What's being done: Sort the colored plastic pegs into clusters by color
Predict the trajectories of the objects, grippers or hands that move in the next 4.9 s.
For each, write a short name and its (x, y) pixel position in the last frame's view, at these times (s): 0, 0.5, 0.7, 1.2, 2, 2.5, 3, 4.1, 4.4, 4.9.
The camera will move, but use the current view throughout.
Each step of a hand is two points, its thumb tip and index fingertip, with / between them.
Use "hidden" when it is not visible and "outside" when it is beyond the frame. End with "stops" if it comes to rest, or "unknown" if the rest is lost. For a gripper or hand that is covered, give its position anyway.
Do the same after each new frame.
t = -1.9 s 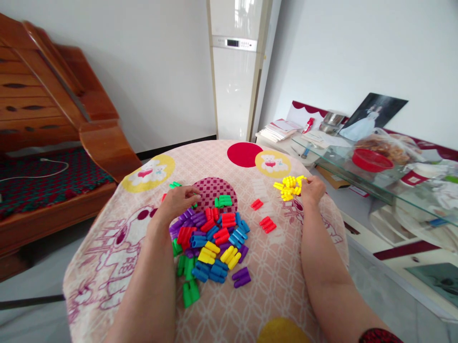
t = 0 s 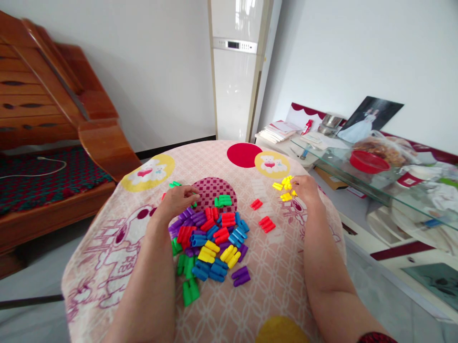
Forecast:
yellow plastic peg block: (278, 186) (278, 186) (278, 186) (284, 179) (276, 185) (285, 182) (285, 184) (285, 184) (285, 184) hidden
left hand: (199, 197)/(201, 196) (199, 197)/(201, 195) (200, 197)/(201, 196) (200, 197)/(201, 195) (200, 196)/(201, 195) (200, 196)/(200, 195) (199, 197)/(200, 195) (194, 195)/(196, 195) (195, 196)/(197, 195) (189, 194)/(192, 192)
right hand: (294, 185)/(290, 185) (293, 179)/(287, 179) (278, 183)/(278, 184) (282, 181)/(283, 178) (275, 189)/(276, 188) (288, 183)/(285, 184) (287, 184)/(286, 184) (293, 192)/(291, 193) (291, 190)/(290, 190) (207, 267)/(211, 256)

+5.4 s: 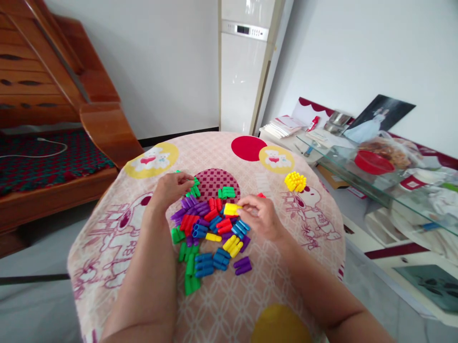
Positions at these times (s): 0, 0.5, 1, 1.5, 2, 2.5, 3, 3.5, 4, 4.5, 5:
yellow plastic peg block: (232, 209) (309, 182) (304, 186) hidden hidden hidden hidden hidden hidden hidden hidden
yellow plastic peg block: (233, 246) (233, 246) (233, 246) (233, 246) (239, 223) (299, 191) (298, 189) hidden hidden hidden hidden
yellow plastic peg block: (213, 237) (213, 237) (213, 237) (213, 237) (213, 237) (213, 237) (213, 237) (210, 246) (209, 237) (275, 184) (287, 184)
right hand: (239, 212)/(237, 210) (315, 181)/(312, 181) (313, 186)/(310, 183) (239, 216)/(237, 218) (239, 222)/(242, 221) (305, 189)/(302, 189) (305, 183)/(301, 187) (214, 244)/(220, 237) (205, 244)/(212, 239) (274, 189)/(275, 188) (290, 186)/(289, 185)

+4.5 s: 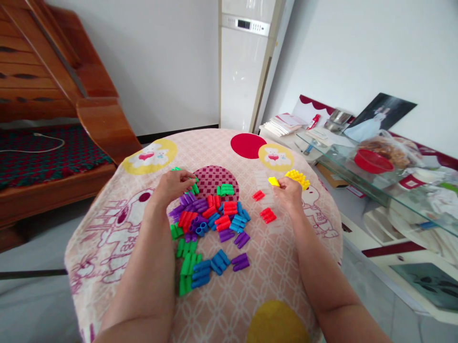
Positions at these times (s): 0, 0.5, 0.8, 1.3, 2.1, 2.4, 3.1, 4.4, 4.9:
yellow plastic peg block: (274, 181) (286, 181) (286, 180) hidden hidden hidden hidden hidden hidden
red plastic peg block: (258, 195) (258, 195) (258, 195) (257, 196) (262, 182) stops
red plastic peg block: (268, 215) (268, 215) (268, 215) (268, 215) (268, 215) (268, 215) (273, 181) hidden (268, 183)
red plastic peg block: (230, 208) (230, 208) (230, 208) (230, 208) (230, 208) (230, 208) (230, 208) (239, 192) (275, 187)
right hand: (273, 187)/(274, 186) (289, 184)/(288, 183) (288, 183)/(289, 181) (255, 198)/(256, 197) (265, 178)/(263, 182) (267, 192)/(267, 191) (277, 180)/(273, 182) (244, 193)/(244, 193) (280, 183)/(279, 186)

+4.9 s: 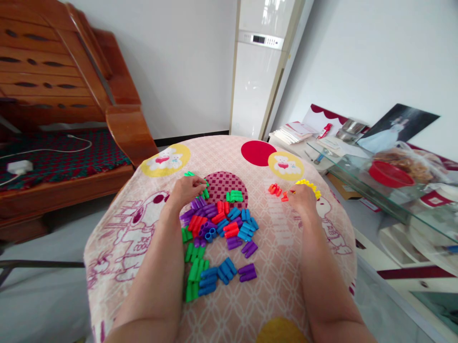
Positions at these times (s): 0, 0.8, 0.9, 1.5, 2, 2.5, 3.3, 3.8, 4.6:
red plastic peg block: (231, 230) (231, 230) (231, 230) (232, 229) (243, 219) (241, 215) (269, 198) (283, 178) (279, 181)
right hand: (290, 192)/(289, 195) (288, 186)/(285, 193) (286, 185)/(284, 191) (231, 230)/(235, 229) (243, 213)/(244, 213) (238, 220)/(242, 215) (274, 199)/(270, 201) (284, 176)/(281, 178) (262, 189)/(257, 188)

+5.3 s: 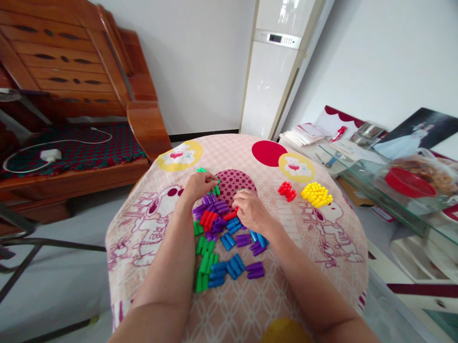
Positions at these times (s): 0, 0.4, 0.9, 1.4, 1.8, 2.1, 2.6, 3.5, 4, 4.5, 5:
red plastic peg block: (210, 220) (234, 207) (261, 192) (287, 194) hidden hidden hidden hidden hidden hidden hidden
red plastic peg block: (230, 215) (230, 215) (230, 215) (230, 215) (230, 215) (228, 215) (244, 206) (281, 190) hidden hidden hidden
red plastic peg block: (237, 204) (237, 204) (237, 204) (237, 204) (237, 204) (237, 204) (237, 204) (237, 204) (237, 204) (238, 207) (248, 214)
right hand: (235, 207)/(232, 212) (202, 226)/(204, 225) (265, 190)/(257, 190) (291, 195)/(287, 193) (269, 197)/(265, 198) (229, 214)/(230, 218) (245, 207)/(240, 208) (282, 187)/(280, 190) (247, 198)/(241, 188) (235, 208)/(231, 206) (244, 213)/(244, 215)

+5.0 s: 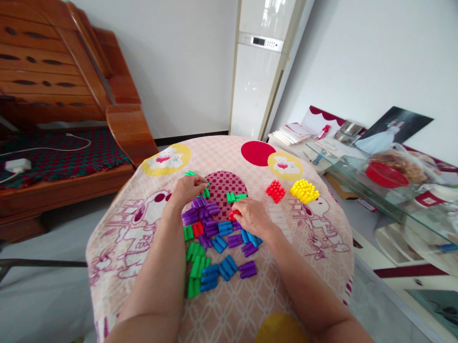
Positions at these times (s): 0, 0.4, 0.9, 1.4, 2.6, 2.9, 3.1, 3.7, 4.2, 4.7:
red plastic peg block: (235, 214) (284, 182) (287, 185) (284, 190) hidden hidden hidden hidden hidden hidden
red plastic peg block: (198, 229) (198, 229) (198, 229) (198, 229) (200, 246) (214, 222) (256, 194) (272, 190) hidden hidden
red plastic peg block: hidden hidden hidden hidden (182, 186) (182, 185) (181, 184) (201, 176) (238, 193) (266, 191)
left hand: (206, 186)/(208, 185) (206, 186)/(207, 186) (206, 186)/(208, 185) (206, 186)/(208, 185) (175, 178)/(177, 174) (181, 187)/(184, 181) (182, 187)/(184, 182) (200, 176)/(198, 171) (240, 188)/(237, 189) (238, 189)/(238, 187)
right hand: (235, 214)/(235, 216) (282, 186)/(285, 187) (287, 186)/(288, 186) (292, 185)/(288, 191) (200, 245)/(200, 247) (219, 218)/(215, 223) (258, 193)/(255, 195) (270, 193)/(269, 192) (241, 198)/(237, 192) (272, 191)/(269, 191)

